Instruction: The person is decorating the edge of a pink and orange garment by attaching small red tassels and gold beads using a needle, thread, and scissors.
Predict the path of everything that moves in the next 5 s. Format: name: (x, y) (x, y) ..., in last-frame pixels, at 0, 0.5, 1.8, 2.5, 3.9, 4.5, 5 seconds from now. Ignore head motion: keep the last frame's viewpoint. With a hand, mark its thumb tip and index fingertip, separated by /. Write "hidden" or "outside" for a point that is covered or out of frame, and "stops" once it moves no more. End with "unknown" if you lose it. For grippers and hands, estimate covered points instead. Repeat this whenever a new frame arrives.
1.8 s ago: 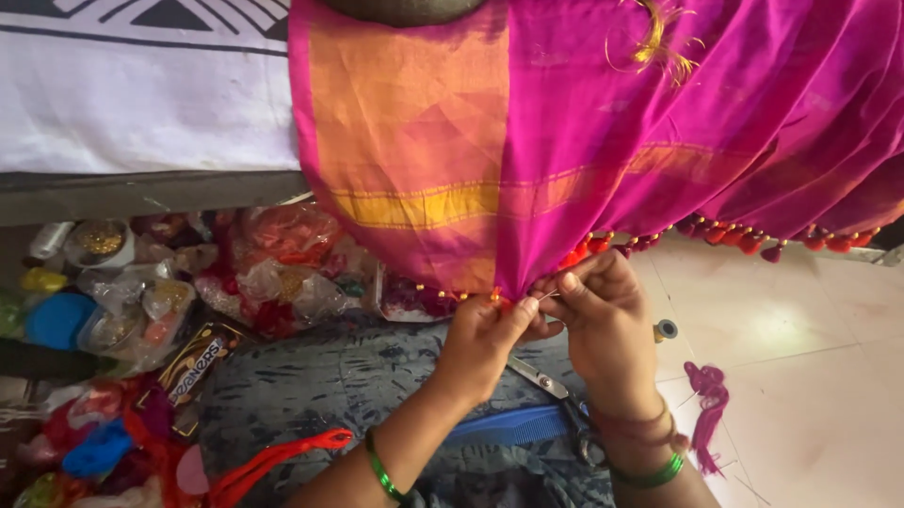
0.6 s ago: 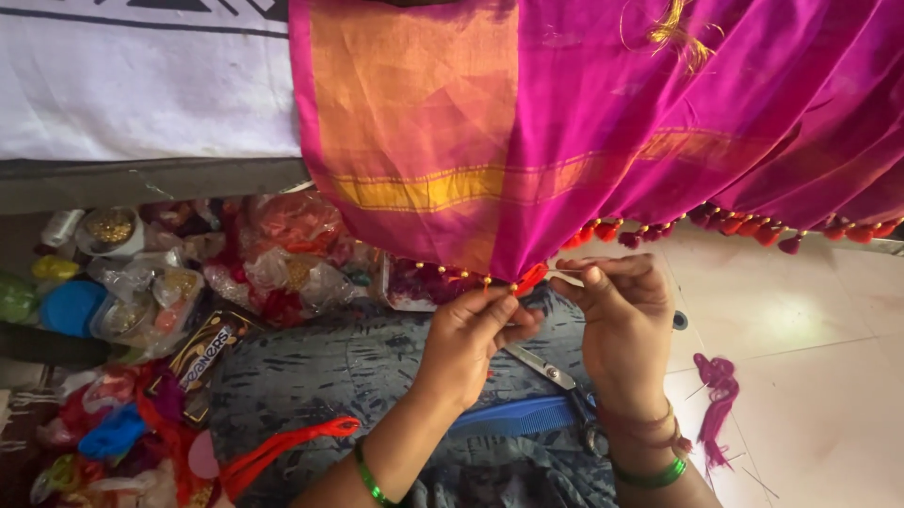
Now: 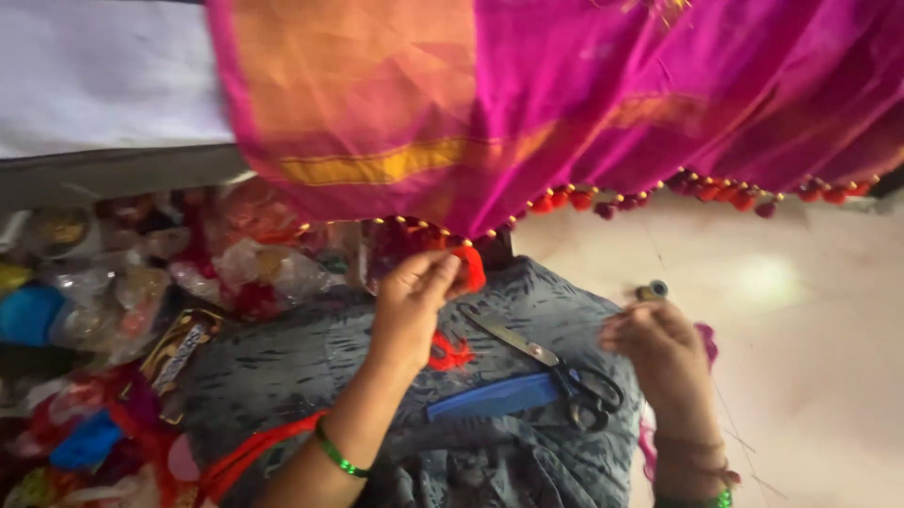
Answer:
pink and orange garment: (534, 99) (552, 103) (552, 103) (552, 103) (552, 103) (552, 103) (552, 94)
red thread tassel: (470, 268) (477, 244) stops
red thread tassel: (449, 353) (449, 353) (479, 312) (460, 329) (507, 325) (501, 320) (498, 328)
left hand: (453, 263)/(466, 258) (405, 266)/(413, 255) (466, 338)/(457, 334) (492, 324)/(495, 335) (496, 345)/(506, 339) (453, 310)/(451, 298) (475, 257)/(465, 229)
right hand: (635, 316)/(630, 315) (659, 407)/(672, 406) (550, 316)/(542, 311) (516, 303)/(504, 293) (519, 322)/(518, 315) (527, 323)/(527, 316) (528, 324)/(529, 320)

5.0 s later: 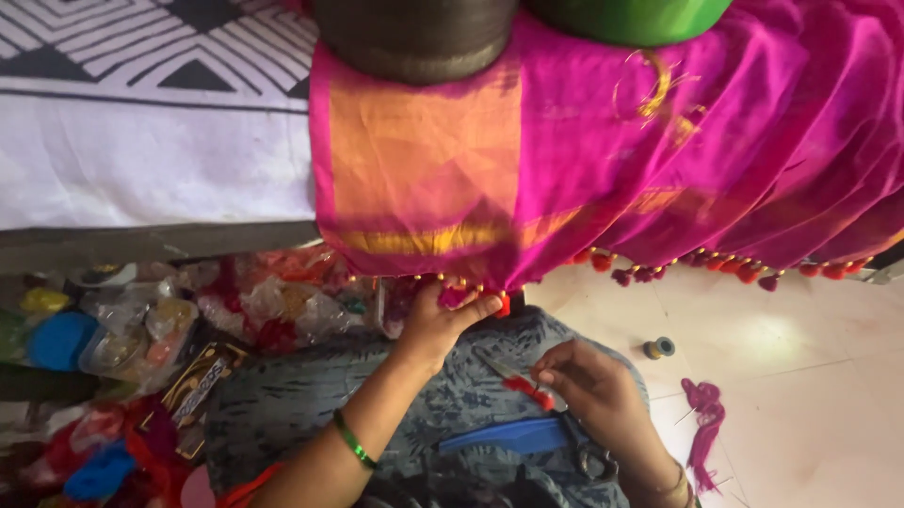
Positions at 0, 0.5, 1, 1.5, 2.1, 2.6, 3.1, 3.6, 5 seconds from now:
pink and orange garment: (576, 162) (573, 170) (572, 168) (567, 169) (567, 164) (557, 164) (559, 165) (561, 159) (573, 164)
red thread tassel: (503, 305) (508, 311) (509, 304) (506, 338) hidden hidden (499, 349) hidden hidden
red thread tassel: (528, 391) (533, 395) (539, 392) (553, 376) (522, 374) (507, 387) (511, 392) (504, 363) (509, 354)
left hand: (492, 305)/(484, 276) (489, 306)/(484, 297) (504, 303)/(498, 285) (503, 338)/(512, 340) (487, 350)/(486, 346) (510, 331)/(514, 323) (504, 324)/(511, 322) (506, 350)/(516, 351) (513, 368)/(517, 366)
right hand: (542, 374)/(542, 370) (547, 379)/(546, 374) (551, 375)/(549, 371) (555, 350)/(542, 330) (510, 332)/(502, 347) (504, 349)/(502, 348) (508, 358)/(509, 349) (538, 342)/(526, 326) (548, 355)/(552, 356)

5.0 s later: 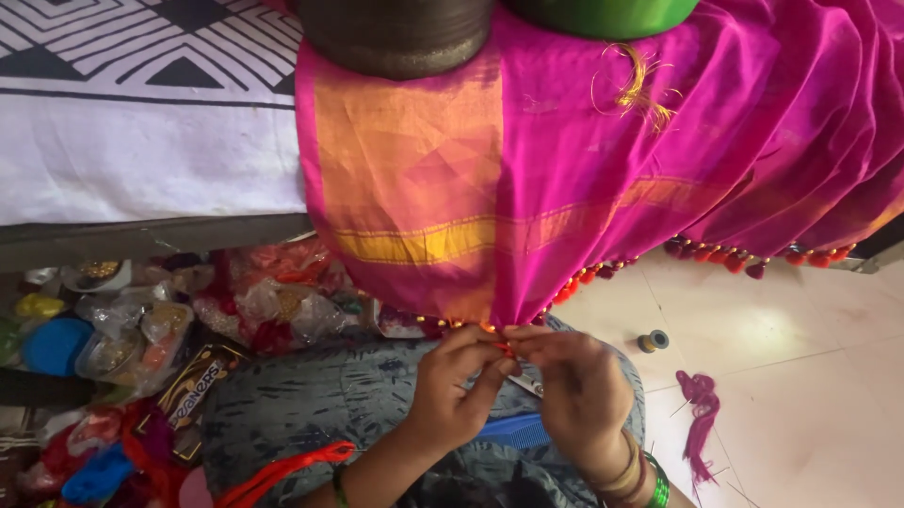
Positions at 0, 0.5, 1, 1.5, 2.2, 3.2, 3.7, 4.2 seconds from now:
pink and orange garment: (562, 162) (560, 165) (563, 160) (562, 161) (564, 159) (555, 159) (557, 164) (542, 160)
red thread tassel: (506, 350) (514, 364) (524, 368) (528, 370) (525, 370) (531, 360) (508, 395) (496, 361)
left hand: (510, 364)/(514, 362) (524, 383)/(528, 374) (527, 385)/(535, 371) (530, 383)/(532, 376) (523, 383)/(528, 385) (511, 370)/(516, 386) (503, 357)/(513, 348) (492, 350)/(504, 352)
right hand: (543, 350)/(548, 350) (547, 410)/(558, 426) (568, 401)/(573, 398) (576, 397)/(580, 391) (606, 360)/(613, 356) (614, 350)/(610, 340) (571, 388)/(575, 388) (674, 416)/(674, 412)

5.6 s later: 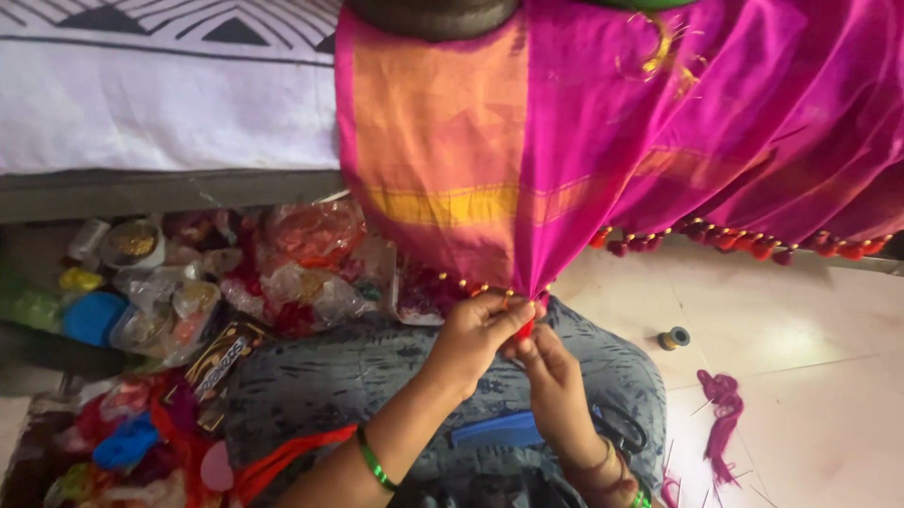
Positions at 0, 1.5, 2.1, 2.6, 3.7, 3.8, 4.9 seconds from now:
pink and orange garment: (582, 138) (593, 141) (590, 140) (590, 137) stops
blue plastic comb: (506, 430) (506, 430) (506, 430) (525, 432) (654, 310) (640, 330) (638, 323)
left hand: (528, 308)/(541, 312) (519, 330)/(512, 313) (542, 317)/(553, 308) (527, 309)/(537, 305) (519, 301)/(529, 309) (524, 300)/(535, 308) (527, 304)/(535, 311)
right hand: (525, 344)/(511, 349) (534, 317)/(522, 327) (534, 332)/(528, 315) (494, 445)/(488, 418) (587, 336)/(561, 307) (587, 352)/(561, 319) (571, 345)/(553, 326)

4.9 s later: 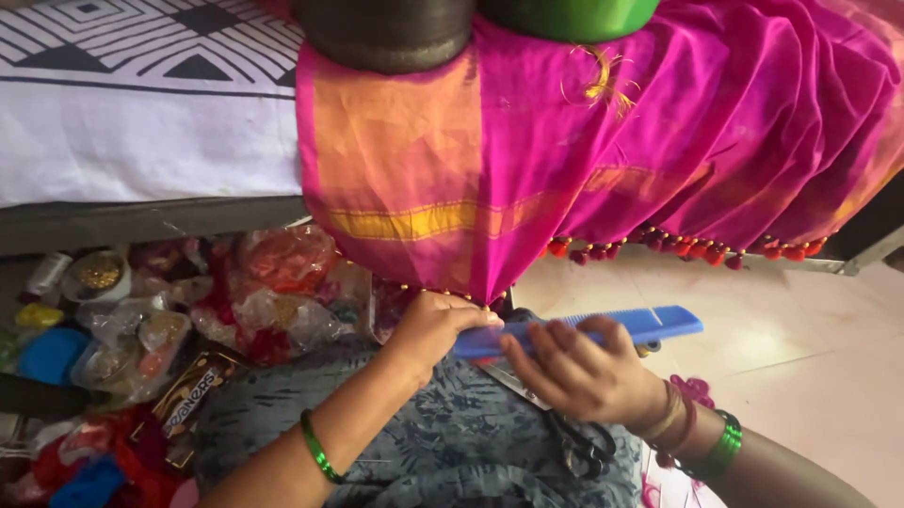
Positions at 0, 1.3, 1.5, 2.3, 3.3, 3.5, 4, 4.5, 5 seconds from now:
red thread tassel: (487, 358) (491, 359) (491, 365) (493, 354) (506, 353) (502, 344) (507, 331) (506, 349) (496, 348)
blue plastic comb: (582, 332) (476, 434) stops
left hand: (488, 318)/(496, 324) (488, 360)/(498, 358) (491, 361)/(498, 355) (494, 337)/(502, 339) (507, 334)/(519, 339) (503, 342)/(510, 337) (493, 326)/(493, 317) (503, 332)/(513, 333) (501, 326)/(509, 329)
right hand: (528, 356)/(509, 338) (499, 325)/(485, 333) (497, 336)/(485, 345) (510, 344)/(514, 326) (511, 357)/(498, 362) (520, 338)/(515, 319) (507, 336)/(487, 337) (511, 356)/(504, 361) (649, 71)/(649, 60)

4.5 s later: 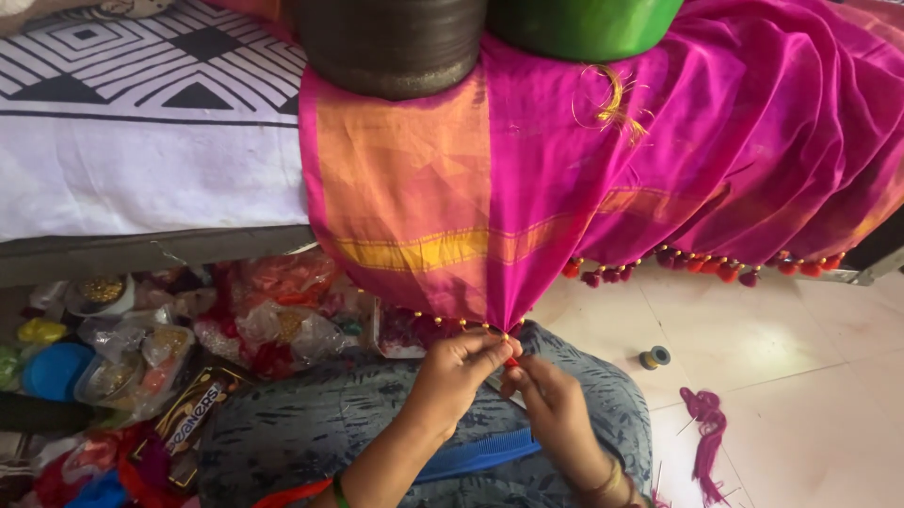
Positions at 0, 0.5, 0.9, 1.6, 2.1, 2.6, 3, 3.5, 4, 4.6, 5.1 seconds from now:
red thread tassel: (511, 364) (501, 363) (493, 363) (514, 366) (493, 351) (496, 360) (498, 368) (499, 359) (491, 357) stops
gold thread strand: hidden (629, 112) (619, 172) (518, 368) hidden hidden hidden hidden (480, 392) (497, 388) (492, 398)
left hand: (507, 348)/(518, 348) (506, 342)/(514, 344) (500, 342)/(507, 344) (503, 341)/(517, 344) (477, 324)/(493, 325) (492, 353)/(507, 346) (489, 340)/(504, 344) (490, 335)/(505, 338) (485, 334)/(498, 337) stops
right hand: (516, 371)/(509, 376) (660, 88)/(659, 76) (671, 195)/(669, 182) (545, 408)/(539, 406) (843, 384)/(838, 394) (491, 406)/(477, 361) (515, 410)/(508, 357) (546, 395)/(537, 363) (525, 401)/(525, 392) (528, 411)/(533, 401) (533, 450)/(529, 446)

